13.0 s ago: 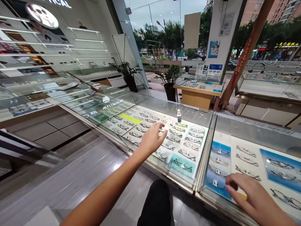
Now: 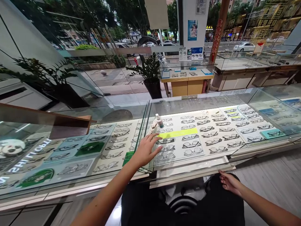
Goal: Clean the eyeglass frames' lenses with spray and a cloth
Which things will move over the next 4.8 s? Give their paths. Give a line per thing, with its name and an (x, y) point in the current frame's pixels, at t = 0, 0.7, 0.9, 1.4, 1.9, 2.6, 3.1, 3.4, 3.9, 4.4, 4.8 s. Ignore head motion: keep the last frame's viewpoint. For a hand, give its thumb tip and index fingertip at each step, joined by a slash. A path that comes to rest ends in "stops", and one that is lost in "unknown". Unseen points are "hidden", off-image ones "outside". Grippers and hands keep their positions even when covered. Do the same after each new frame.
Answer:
beige cleaning cloth: (154, 126) (154, 126) (154, 126) (154, 126) (154, 126) (151, 136) (154, 139) (153, 141) stops
white display counter drawer: (190, 172) (193, 184) stops
dark-framed eyeglasses: hidden (214, 150) (214, 150) (214, 150) (211, 147) (211, 160) (217, 150) (210, 127) (205, 133) (205, 130) (204, 129)
left hand: (161, 145)/(162, 139) (162, 144)/(163, 139) (162, 144)/(162, 139) (156, 139)/(154, 132) (154, 139)/(153, 135) (151, 138)/(152, 142) (155, 138)/(153, 141) (154, 138)/(153, 135) stops
right hand: (216, 170)/(222, 175) outside (232, 219)/outside (220, 151)/(216, 148) (217, 145)/(217, 148) (217, 155)/(216, 156) (229, 142)/(229, 141) (220, 122)/(219, 124) (208, 128)/(208, 131) stops

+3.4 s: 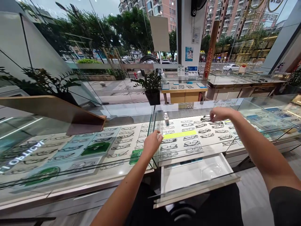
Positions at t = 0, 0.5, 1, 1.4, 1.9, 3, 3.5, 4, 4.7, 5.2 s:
dark-framed eyeglasses: (207, 119) (203, 128) (202, 128) (202, 127) (202, 126) stops
thin dark-framed eyeglasses: hidden hidden hidden hidden hidden hidden (205, 134) (203, 136) (184, 145) (199, 117)
right hand: (214, 119)/(214, 121) (205, 126)/(205, 129) (206, 127)/(205, 129) (206, 127)/(205, 128) (207, 126)/(205, 124) unknown

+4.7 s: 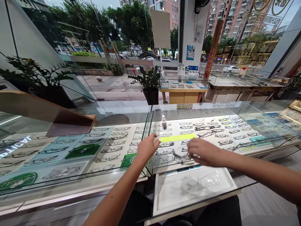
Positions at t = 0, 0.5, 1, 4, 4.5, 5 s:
beige cleaning cloth: (156, 140) (156, 140) (156, 141) (151, 144) (153, 142) (156, 140)
thin dark-framed eyeglasses: (182, 153) (199, 120) stops
left hand: (157, 139)/(156, 138) (157, 139)/(155, 139) (156, 139)/(155, 139) (153, 142)/(151, 144) (154, 140)/(152, 141) (157, 138)/(155, 138)
right hand: (192, 156)/(191, 160) (202, 119)/(202, 121) (201, 120)/(201, 122) unknown

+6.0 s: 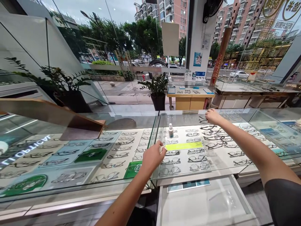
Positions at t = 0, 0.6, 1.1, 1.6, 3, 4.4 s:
small spray bottle: (171, 131) (171, 131) (171, 131) (171, 131) (171, 128) (126, 136)
thin dark-framed eyeglasses: (204, 117) (203, 117) (202, 121) (203, 121) (207, 124) (207, 124)
left hand: (163, 147)/(162, 147) (162, 148)/(161, 148) (162, 148)/(161, 148) (162, 148)/(161, 148) (175, 130)/(171, 128) (133, 137)/(130, 140)
right hand: (208, 119)/(207, 121) (206, 117)/(205, 119) (207, 122)/(206, 123) (208, 121)/(205, 120) (211, 198)/(211, 198) (200, 169)/(198, 169)

